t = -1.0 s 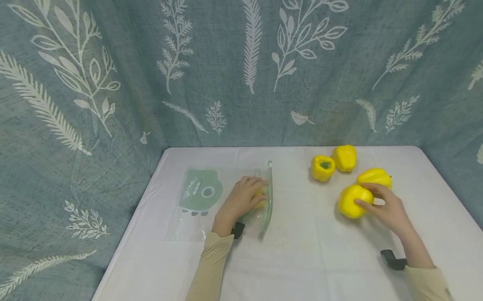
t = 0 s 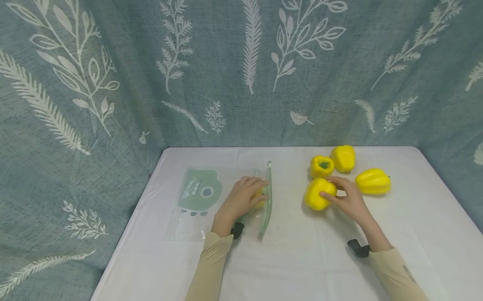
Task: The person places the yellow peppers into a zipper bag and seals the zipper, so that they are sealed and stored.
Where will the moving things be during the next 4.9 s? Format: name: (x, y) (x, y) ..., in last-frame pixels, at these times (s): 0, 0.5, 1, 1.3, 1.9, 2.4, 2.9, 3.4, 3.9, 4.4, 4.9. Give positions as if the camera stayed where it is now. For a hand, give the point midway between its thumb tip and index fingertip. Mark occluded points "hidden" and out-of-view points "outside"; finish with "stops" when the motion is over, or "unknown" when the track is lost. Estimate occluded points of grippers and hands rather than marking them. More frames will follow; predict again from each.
yellow bell pepper: (320, 194) (306, 193) (293, 192) (286, 192) (279, 189) (276, 188) (271, 190) (268, 190) (268, 190) (266, 190) (262, 190)
small yellow bell pepper: (257, 197) (257, 197) (257, 197) (257, 197) (257, 197) (249, 194) (241, 191) (239, 191) (238, 191) (237, 191) (234, 191)
right hand: (311, 185) (298, 183) (285, 183) (279, 183) (272, 181) (269, 181) (265, 183) (266, 183) (267, 185) (265, 185) (262, 186)

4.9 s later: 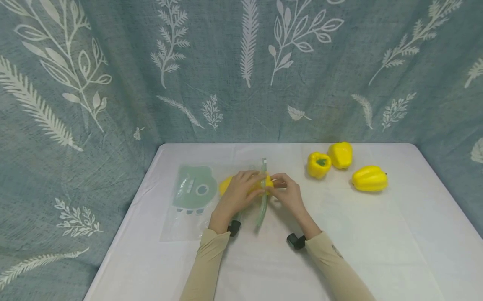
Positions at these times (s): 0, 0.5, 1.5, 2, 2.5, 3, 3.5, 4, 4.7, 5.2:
yellow bell pepper: (259, 186) (256, 187) (251, 190) (249, 191) stops
small yellow bell pepper: (230, 187) (226, 187) (218, 187) stops
right hand: (259, 182) (261, 178) (260, 174) (259, 176) (263, 176) (274, 171) (294, 166) (325, 161) (356, 162) (361, 166)

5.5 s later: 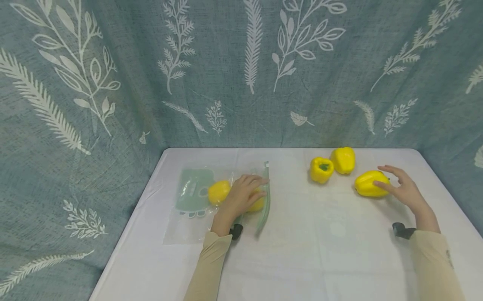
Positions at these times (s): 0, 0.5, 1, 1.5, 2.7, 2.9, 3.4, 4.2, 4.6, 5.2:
long yellow bell pepper: (372, 184) (370, 185) (368, 187) (361, 188) (323, 187) (316, 186) (304, 185) (284, 184) (279, 184) (274, 184)
right hand: (363, 172) (359, 174) (360, 177) (351, 179) (314, 179) (307, 178) (295, 176) (277, 176) (273, 177) (269, 178)

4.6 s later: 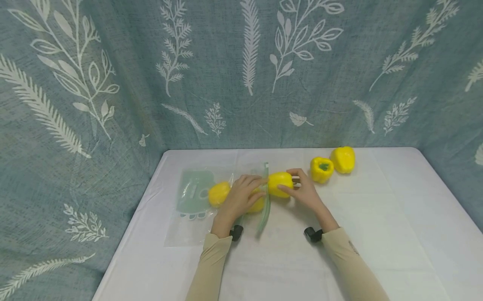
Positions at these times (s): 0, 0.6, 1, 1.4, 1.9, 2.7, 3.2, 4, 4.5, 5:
long yellow bell pepper: (278, 185) (273, 185) (271, 185) (270, 184) (268, 184) (264, 184) stops
left hand: (257, 185) (257, 187) (258, 189) (258, 187) (258, 187) (258, 186) (258, 186) (263, 187) (267, 189) (267, 190)

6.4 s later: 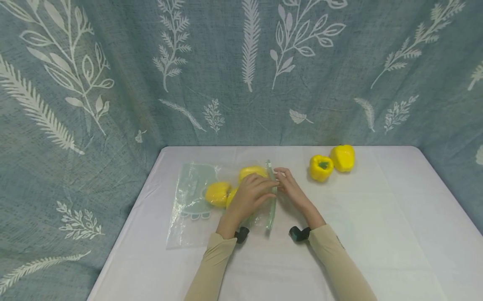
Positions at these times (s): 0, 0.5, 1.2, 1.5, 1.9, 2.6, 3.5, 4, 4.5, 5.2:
right hand: (266, 170) (271, 172) (292, 161) (306, 155) (320, 150) (331, 150) (327, 149) (330, 152) (335, 152) (340, 153)

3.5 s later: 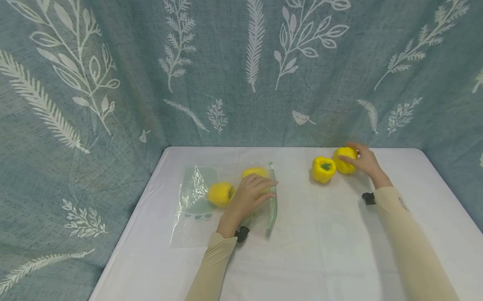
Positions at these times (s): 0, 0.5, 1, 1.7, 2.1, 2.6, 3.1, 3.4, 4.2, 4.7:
yellow bell pepper with thin stem: (346, 161) (348, 163) (349, 163) (352, 160) (349, 161) (336, 167) (323, 172) (312, 179) (292, 191) (285, 195)
right hand: (330, 150) (333, 153) (338, 153) (343, 154) (340, 156) (329, 162) (315, 169) (304, 175) (285, 185) (278, 189)

